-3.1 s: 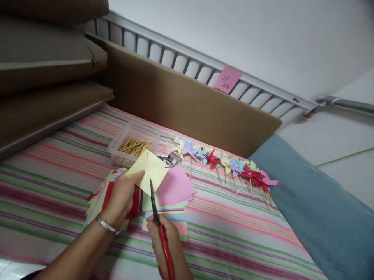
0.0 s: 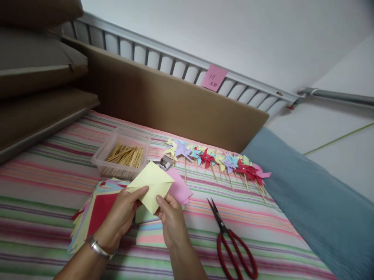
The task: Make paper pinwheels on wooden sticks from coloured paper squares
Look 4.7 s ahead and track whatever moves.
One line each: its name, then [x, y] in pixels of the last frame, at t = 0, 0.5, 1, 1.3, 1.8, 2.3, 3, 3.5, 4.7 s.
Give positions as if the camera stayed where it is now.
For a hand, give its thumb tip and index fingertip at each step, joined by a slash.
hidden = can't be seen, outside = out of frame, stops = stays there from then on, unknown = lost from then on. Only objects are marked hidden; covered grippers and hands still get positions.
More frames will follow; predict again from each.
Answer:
yellow paper square (pinwheel head): [151, 185] [145, 178] [141, 179] [147, 181] [153, 184] [142, 189] [150, 194] [143, 192] [149, 196]
left hand: [150, 186]/[152, 183] [143, 180]/[143, 175] [143, 181]/[143, 177] [146, 184]/[147, 179] [142, 182]/[151, 183] [143, 188]/[143, 185] [152, 190]/[151, 188] [144, 190]/[143, 185] [153, 195]/[152, 192]

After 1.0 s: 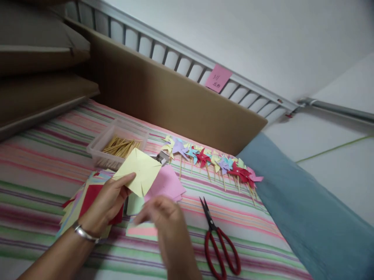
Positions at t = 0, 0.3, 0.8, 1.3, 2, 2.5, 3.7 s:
yellow paper square (pinwheel head): [138, 172] [144, 174] [149, 177] [139, 181] [146, 187] [139, 184] [145, 189]
left hand: [140, 174]/[140, 169] [143, 177]/[144, 173] [139, 174]/[148, 176] [139, 181]/[139, 177] [148, 183]/[147, 182] [140, 183]/[139, 177] [149, 188]/[148, 185]
right hand: [159, 198]/[156, 197] [151, 191]/[151, 189] [157, 191]/[152, 191] [138, 199]/[130, 198] [148, 198]/[145, 199] [145, 204]/[136, 196] [149, 194]/[149, 197]

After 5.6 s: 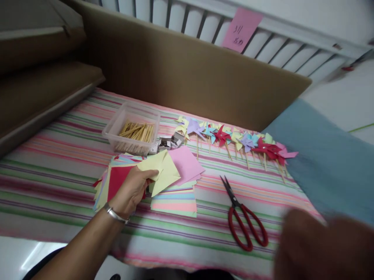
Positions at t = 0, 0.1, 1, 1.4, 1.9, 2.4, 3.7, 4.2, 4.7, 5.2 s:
yellow paper square (pinwheel head): [161, 170] [161, 173] [167, 175] [161, 173] [144, 167] [152, 170] [159, 178] [165, 191] [169, 178] [164, 175]
left hand: [163, 171]/[159, 168] [164, 173]/[159, 172] [166, 175]/[165, 169] [161, 171]/[158, 164] [144, 165]/[142, 159] [155, 173]/[154, 163] [159, 183]/[157, 175] [162, 192]/[165, 184] [164, 174]/[164, 174] [165, 175]/[166, 175]

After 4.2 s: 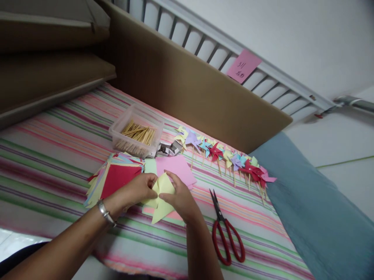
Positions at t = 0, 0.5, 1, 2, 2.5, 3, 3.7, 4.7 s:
yellow paper square (pinwheel head): [161, 195] [168, 184] [163, 180] [151, 170] [155, 176] [156, 176] [158, 179] [165, 195]
left hand: [158, 197]/[161, 188] [165, 179]/[164, 179] [164, 179]/[165, 180] [151, 170]/[150, 169] [160, 178]/[159, 176] [161, 180]/[158, 179] [164, 182]/[162, 179] [163, 194]/[161, 188]
right hand: [160, 196]/[163, 171] [170, 180]/[176, 166] [166, 177]/[172, 167] [160, 185]/[154, 185] [161, 181]/[158, 186] [162, 181]/[161, 184] [164, 182]/[162, 184] [166, 194]/[165, 173]

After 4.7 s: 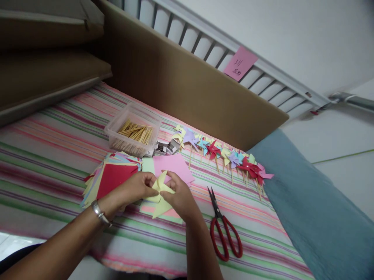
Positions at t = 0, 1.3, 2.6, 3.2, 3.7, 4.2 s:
yellow paper square (pinwheel head): [162, 194] [143, 167] [153, 177] [154, 174] [155, 178] [149, 187]
left hand: [159, 192]/[158, 187] [144, 167]/[145, 165] [159, 180]/[158, 178] [155, 175]/[156, 174] [159, 181]/[159, 176] [149, 189]/[154, 187]
right hand: [163, 192]/[162, 172] [159, 183]/[150, 178] [161, 181]/[158, 184] [166, 175]/[166, 171] [155, 182]/[153, 177] [159, 158]/[156, 160]

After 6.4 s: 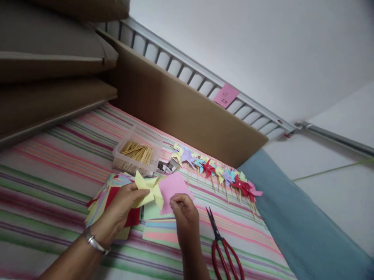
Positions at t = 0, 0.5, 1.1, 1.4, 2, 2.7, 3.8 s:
yellow paper square (pinwheel head): [150, 191] [170, 197] [168, 197] [168, 197] [169, 199] [171, 201] [171, 203]
left hand: [153, 190]/[152, 188] [175, 196]/[173, 193] [175, 198]/[174, 194] [175, 199]/[175, 195] [174, 200]/[174, 197] [178, 202]/[178, 197] [178, 203]/[179, 198]

